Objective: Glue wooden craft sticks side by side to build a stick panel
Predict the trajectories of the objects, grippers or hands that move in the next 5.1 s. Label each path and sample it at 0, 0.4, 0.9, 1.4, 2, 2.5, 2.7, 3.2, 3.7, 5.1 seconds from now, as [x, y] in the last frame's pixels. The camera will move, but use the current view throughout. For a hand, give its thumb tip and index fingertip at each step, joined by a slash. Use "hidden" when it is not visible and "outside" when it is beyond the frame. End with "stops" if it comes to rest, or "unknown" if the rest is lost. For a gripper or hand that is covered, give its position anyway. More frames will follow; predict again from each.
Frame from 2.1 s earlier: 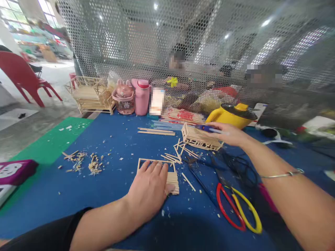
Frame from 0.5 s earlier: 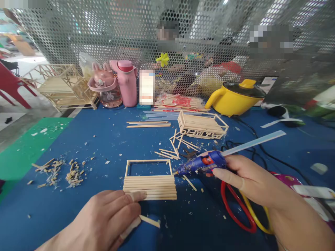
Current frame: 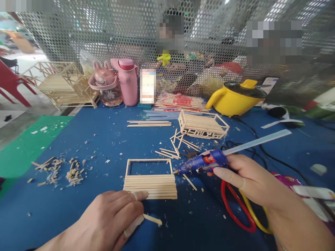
blue hot glue gun: [205, 162] [204, 161] [212, 157] [152, 152] [148, 155] [148, 154] [149, 154] [152, 153] [214, 143] [233, 143]
wooden craft stick: [149, 218] [148, 217] [149, 216] [146, 215] hidden hidden hidden [143, 215] [144, 220] [165, 172]
left hand: [135, 218]/[146, 216] [136, 217]/[147, 214] [138, 217]/[147, 215] [142, 209]/[140, 214] [144, 210]/[133, 216] [146, 209]/[135, 212] [145, 209]/[135, 213] [143, 208]/[137, 213] [140, 214]/[139, 219] [161, 169]/[166, 178]
right hand: [211, 168]/[198, 160] [211, 169]/[204, 169] [217, 162]/[209, 165] [156, 160]/[149, 156] [145, 155]/[147, 156] [147, 155]/[148, 157] [148, 155]/[148, 156] [151, 154]/[149, 155] [218, 146]/[217, 157] [235, 148]/[231, 157]

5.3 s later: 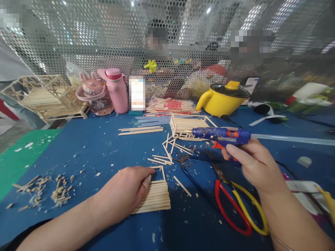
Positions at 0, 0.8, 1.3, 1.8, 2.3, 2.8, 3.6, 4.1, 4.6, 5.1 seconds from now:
blue hot glue gun: [224, 136] [201, 121] [204, 123] stops
wooden stick panel on a frame: [152, 193] [152, 193] [152, 193] [152, 193] [152, 193] [152, 193] [143, 190] [143, 198] [143, 198] [145, 203]
wooden craft stick: [154, 182] [137, 185] hidden hidden hidden hidden hidden hidden hidden hidden
left hand: [145, 176]/[157, 175] [103, 186]/[113, 172] [152, 207]/[151, 182] [150, 207]/[151, 183] [151, 204]/[149, 182] [151, 205]/[150, 183] [118, 212]/[108, 185] [115, 217]/[116, 193] [116, 215]/[117, 192] [114, 218]/[106, 190]
right hand: [225, 142]/[227, 155] [204, 126]/[199, 113] [186, 164]/[175, 158] [174, 180]/[166, 180] [170, 180]/[162, 180] [177, 186]/[161, 180] [164, 206]/[165, 176] [166, 208]/[164, 182] [166, 214]/[171, 179] [166, 222]/[177, 184]

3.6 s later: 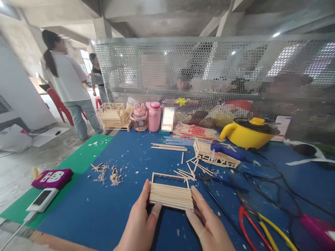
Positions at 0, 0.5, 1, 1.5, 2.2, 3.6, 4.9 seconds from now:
wooden stick panel on a frame: [171, 192] [171, 198] stops
left hand: [153, 201]/[148, 179] [152, 202]/[152, 187] [153, 202]/[152, 187] [152, 203]/[146, 183] [169, 212]/[167, 185] [166, 160]/[166, 153] unknown
right hand: [189, 204]/[189, 185] [190, 208]/[188, 191] [190, 213]/[194, 190] [189, 221]/[199, 191] [211, 222]/[226, 195] [210, 210]/[201, 188] [196, 179]/[188, 176]

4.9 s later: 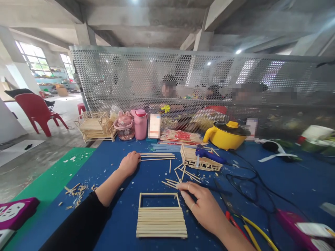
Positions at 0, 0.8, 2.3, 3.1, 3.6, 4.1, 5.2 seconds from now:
long wooden craft stick: hidden [163, 198] [165, 203] [164, 195] [158, 200] [160, 203] [158, 206]
right hand: [183, 189]/[175, 187] [186, 198]/[181, 199] [185, 202]/[183, 196] [186, 200]/[178, 198] [177, 204]/[169, 195] [182, 200]/[176, 202] [182, 203]/[173, 206]

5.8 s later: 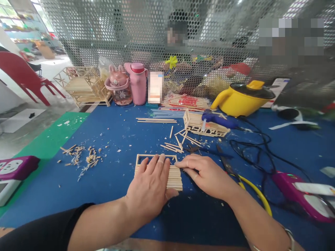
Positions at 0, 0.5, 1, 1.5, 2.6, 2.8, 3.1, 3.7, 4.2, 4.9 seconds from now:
long wooden craft stick: [172, 165] [174, 166] [173, 166] [159, 165] [159, 166] [157, 160] [150, 169] [161, 156] [179, 175] [200, 188]
blue-handled cutting pliers: [195, 150] [195, 150] [195, 150] [195, 150] [195, 150] [195, 150] [195, 150] [195, 150] [244, 155] [245, 166]
left hand: [178, 191]/[170, 161] [176, 189]/[170, 162] [178, 189]/[169, 162] [146, 180]/[139, 154] [141, 186]/[133, 161] [146, 182]/[144, 156] [173, 170]/[172, 176] [160, 156]/[163, 164] [170, 176]/[175, 188] [193, 184]/[197, 211]
right hand: [184, 166]/[174, 168] [183, 165]/[179, 168] [179, 165]/[180, 171] [181, 165]/[179, 172] [182, 164]/[182, 171] [186, 163]/[184, 168] [183, 170]/[178, 177] [201, 167]/[206, 172] [245, 176]/[244, 180] [202, 204]/[186, 156]

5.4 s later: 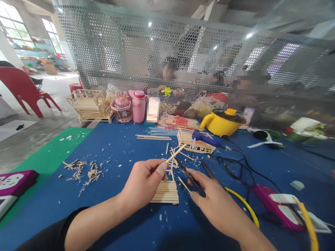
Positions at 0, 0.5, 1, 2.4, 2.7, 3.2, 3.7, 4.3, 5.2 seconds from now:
long wooden craft stick: [167, 160] [170, 168] [172, 172] [165, 176] [155, 178] stops
blue-handled cutting pliers: [185, 171] [180, 179] [182, 181] [187, 164] stops
left hand: [167, 163]/[165, 180] [168, 170]/[166, 187] [170, 174]/[166, 189] [160, 172]/[168, 164] [129, 170]/[133, 170] [135, 179]/[139, 178] [136, 179]/[139, 180] [136, 179]/[137, 179] [133, 179]/[137, 176]
right hand: [193, 188]/[179, 169] [187, 192]/[174, 180] [188, 196]/[178, 188] [175, 174]/[172, 177] [174, 175]/[171, 180] [172, 174]/[168, 178] [175, 175]/[169, 180] [176, 178]/[170, 181] [176, 178]/[170, 181]

